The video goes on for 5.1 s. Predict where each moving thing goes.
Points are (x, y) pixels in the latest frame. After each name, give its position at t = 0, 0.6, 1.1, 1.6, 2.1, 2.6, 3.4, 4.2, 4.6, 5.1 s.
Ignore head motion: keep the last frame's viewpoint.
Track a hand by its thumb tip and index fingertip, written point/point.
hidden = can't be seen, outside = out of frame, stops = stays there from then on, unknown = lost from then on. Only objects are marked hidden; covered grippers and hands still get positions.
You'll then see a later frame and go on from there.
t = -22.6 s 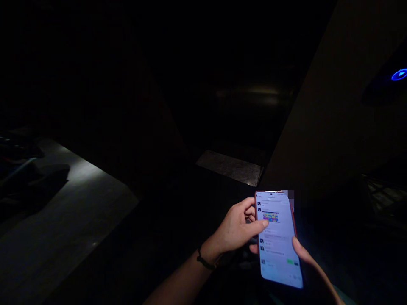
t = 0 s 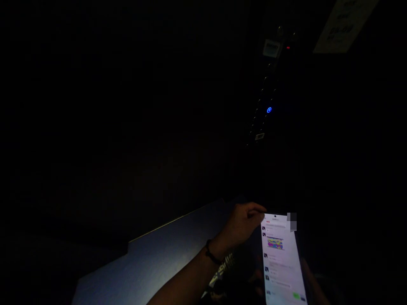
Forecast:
smartphone with red edges: (282, 261) (263, 257) (263, 251) stops
left hand: (265, 217)/(268, 213) (247, 210)/(252, 210) (252, 240)/(251, 217) (252, 239)/(253, 219) (252, 235)/(253, 219) (253, 236)/(253, 220) (254, 240)/(254, 220) (256, 243)/(255, 223) (256, 244)/(255, 224) (257, 245)/(256, 227)
right hand: (296, 252)/(264, 263) (278, 247)/(250, 256) (274, 241)/(253, 249) (275, 245)/(251, 249) (273, 240)/(252, 247) (276, 243)/(253, 248) (275, 240)/(251, 250) (273, 242)/(256, 242) (273, 241)/(255, 242) (270, 240)/(255, 249)

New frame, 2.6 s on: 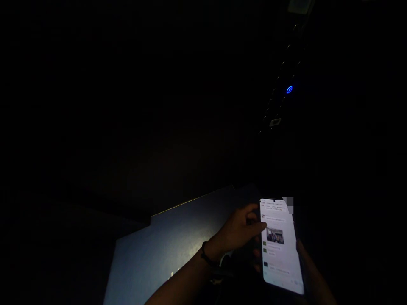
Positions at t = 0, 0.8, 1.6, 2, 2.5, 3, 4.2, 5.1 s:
left hand: (269, 228)/(269, 211) (270, 231)/(269, 210) (272, 234)/(270, 213) (272, 235)/(271, 215) (273, 236)/(271, 218) (274, 237)/(272, 219) (272, 231)/(273, 221) (273, 230)/(273, 218)
right hand: (293, 235)/(267, 237) (292, 232)/(265, 238) (291, 234)/(271, 232) (290, 234)/(269, 232) (286, 231)/(268, 238) (285, 232)/(267, 239) (291, 234)/(264, 235) (291, 232)/(270, 237)

